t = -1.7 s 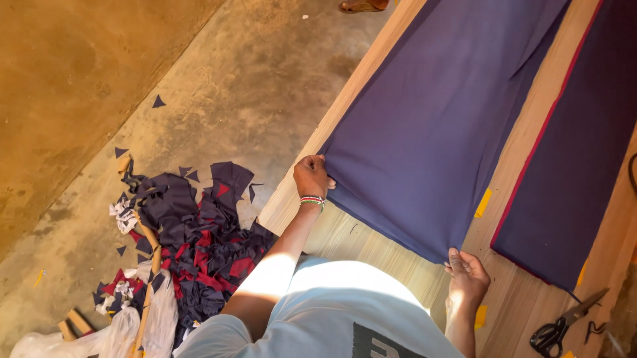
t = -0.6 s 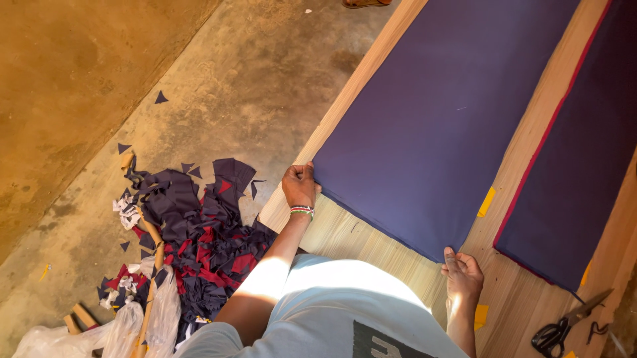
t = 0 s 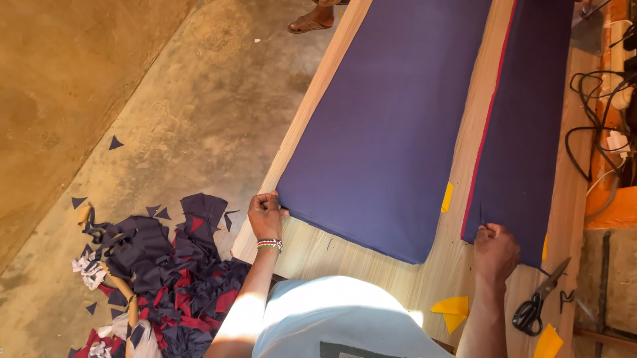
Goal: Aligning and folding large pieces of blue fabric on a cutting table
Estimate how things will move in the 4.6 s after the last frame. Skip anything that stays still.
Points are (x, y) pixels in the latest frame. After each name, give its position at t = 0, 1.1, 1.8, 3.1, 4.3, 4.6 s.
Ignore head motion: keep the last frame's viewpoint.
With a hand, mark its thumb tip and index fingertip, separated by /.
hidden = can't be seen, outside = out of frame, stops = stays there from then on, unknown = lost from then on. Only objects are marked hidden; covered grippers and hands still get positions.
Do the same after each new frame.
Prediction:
navy blue fabric panel: (523, 124) (450, 110) (445, 92) (400, 120) (388, 130) (388, 130)
left hand: (274, 191)/(273, 200) (350, 161)/(350, 156) (431, 132)/(436, 124) (287, 180)/(290, 185) (270, 199)/(268, 199) (262, 200)/(262, 199)
right hand: (483, 228)/(487, 227) (525, 225)/(529, 223) (481, 168)/(475, 165) (443, 250)/(445, 254) (482, 233)/(485, 234) (486, 234)/(495, 236)

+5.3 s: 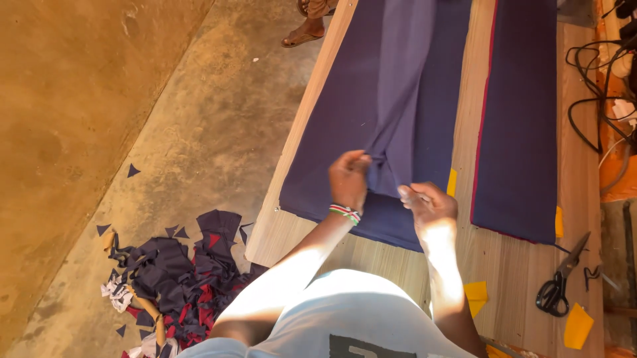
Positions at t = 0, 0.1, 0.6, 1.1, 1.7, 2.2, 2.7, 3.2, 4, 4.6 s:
navy blue fabric panel: (401, 94) (388, 113) (391, 122) (377, 134) (371, 134) (383, 113) stops
navy blue fabric panel: (520, 119) (520, 119) (520, 119) (520, 119) (520, 119) (520, 119) (515, 103) (517, 101) (513, 108) (510, 110)
left hand: (366, 157)/(367, 152) (326, 156)/(330, 157) (301, 181)/(303, 192) (286, 196)/(290, 196) (285, 194)/(285, 200) (285, 194)/(284, 200) (281, 198)/(282, 201) (278, 183)/(277, 178) (384, 199)/(387, 201) (370, 195)/(374, 199)
right hand: (400, 191)/(408, 188) (424, 197)/(431, 194) (451, 240)/(451, 242) (433, 247)/(438, 245) (430, 247)/(435, 249) (473, 216)/(498, 211) (491, 214)/(496, 216) (514, 202)/(518, 204) (473, 201)/(474, 206) (472, 200)/(474, 204)

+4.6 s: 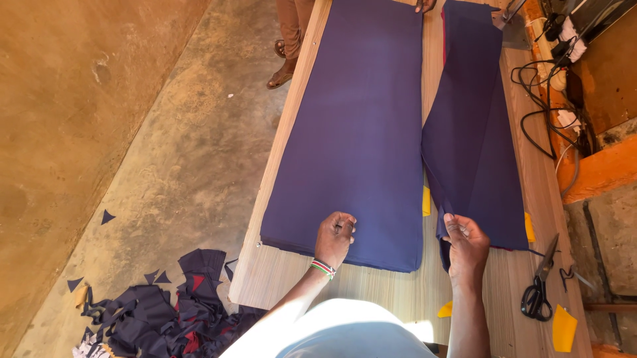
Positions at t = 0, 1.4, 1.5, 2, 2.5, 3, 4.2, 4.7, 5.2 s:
navy blue fabric panel: (468, 129) (431, 119) (409, 98) (427, 120) (416, 69) (375, 127) (348, 159) (339, 158) (341, 153)
left hand: (351, 220)/(356, 224) (391, 209)/(395, 204) (419, 202)/(414, 195) (364, 178)/(348, 166) (440, 140)/(437, 140) (313, 169)/(296, 191) (275, 220)/(282, 226) (267, 220)/(273, 227) (269, 223)/(268, 234)
right hand: (447, 215)/(449, 219) (435, 222)/(441, 221) (416, 226)/(419, 216) (534, 208)/(539, 212) (489, 178)/(442, 159) (441, 212)/(444, 210) (437, 240)/(442, 240) (426, 242)/(430, 243) (416, 245)/(421, 247)

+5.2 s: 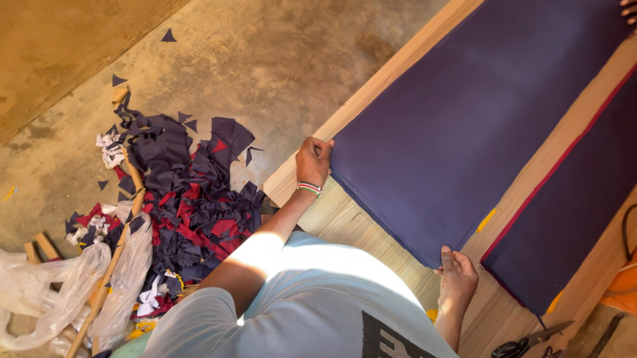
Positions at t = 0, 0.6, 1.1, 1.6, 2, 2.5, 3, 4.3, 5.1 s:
navy blue fabric panel: (572, 199) (572, 199) (591, 142) (516, 100) (476, 135) (466, 131) (471, 115) stops
navy blue fabric panel: hidden hidden (599, 194) (599, 194) (599, 194) (599, 194) (599, 194) (599, 194) (533, 119)
left hand: (331, 142)/(325, 152) (326, 144)/(322, 150) (332, 132)/(333, 133) (446, 159)/(440, 163) (354, 136)/(353, 133) (340, 139)/(335, 140) (333, 139)/(323, 128) (425, 162)/(425, 144) (497, 182)/(485, 171)
right hand: (446, 248)/(447, 252) (494, 253)/(508, 256) (513, 235)/(523, 241) (449, 187)/(455, 185) (465, 252)/(462, 251) (442, 249)/(443, 249) (444, 251)/(459, 251) (507, 249)/(524, 251) (487, 191)/(490, 192)

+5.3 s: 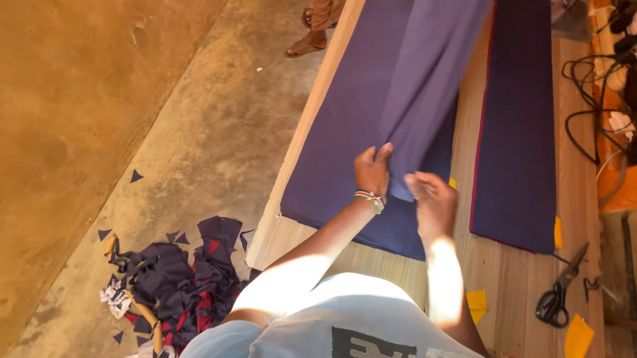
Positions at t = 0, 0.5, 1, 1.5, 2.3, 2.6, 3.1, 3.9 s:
navy blue fabric panel: (430, 89) (487, 82) (426, 89) (403, 129) (389, 135) (386, 133) (386, 137) (382, 238)
left hand: (385, 147)/(386, 156) (520, 148)/(533, 151) (384, 142)/(380, 149) (319, 186)/(320, 188) (291, 194)/(293, 196) (288, 199)/(291, 200) (290, 199)/(291, 204) (336, 210)/(318, 183)
right hand: (407, 177)/(415, 174) (476, 184)/(474, 192) (492, 172)/(489, 163) (487, 227)/(490, 236) (462, 242)/(465, 244) (445, 251)/(450, 252) (435, 251)/(438, 255) (465, 227)/(477, 230)

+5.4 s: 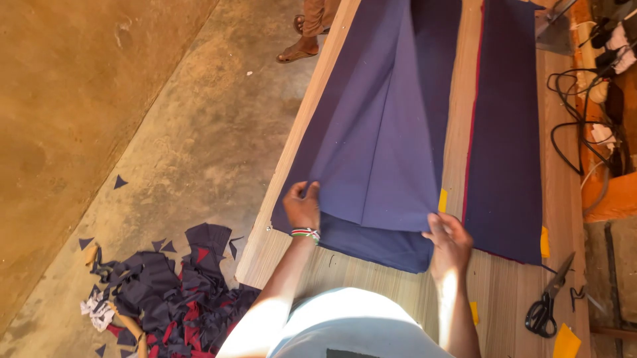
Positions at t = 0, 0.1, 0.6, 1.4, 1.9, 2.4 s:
navy blue fabric panel: (383, 129) (379, 134) (380, 141) stops
navy blue fabric panel: (506, 129) (506, 129) (506, 129) (506, 129) (506, 129) (520, 150)
left hand: (318, 184)/(313, 183) (300, 190)/(301, 191) (284, 210)/(282, 211) (280, 210)/(278, 216) (273, 214)/(272, 213) (273, 211)/(272, 208)
right hand: (431, 216)/(437, 213) (446, 231)/(449, 230) (430, 256)/(434, 258) (430, 256)/(431, 259) (473, 226)/(486, 226) (487, 220)/(492, 222)

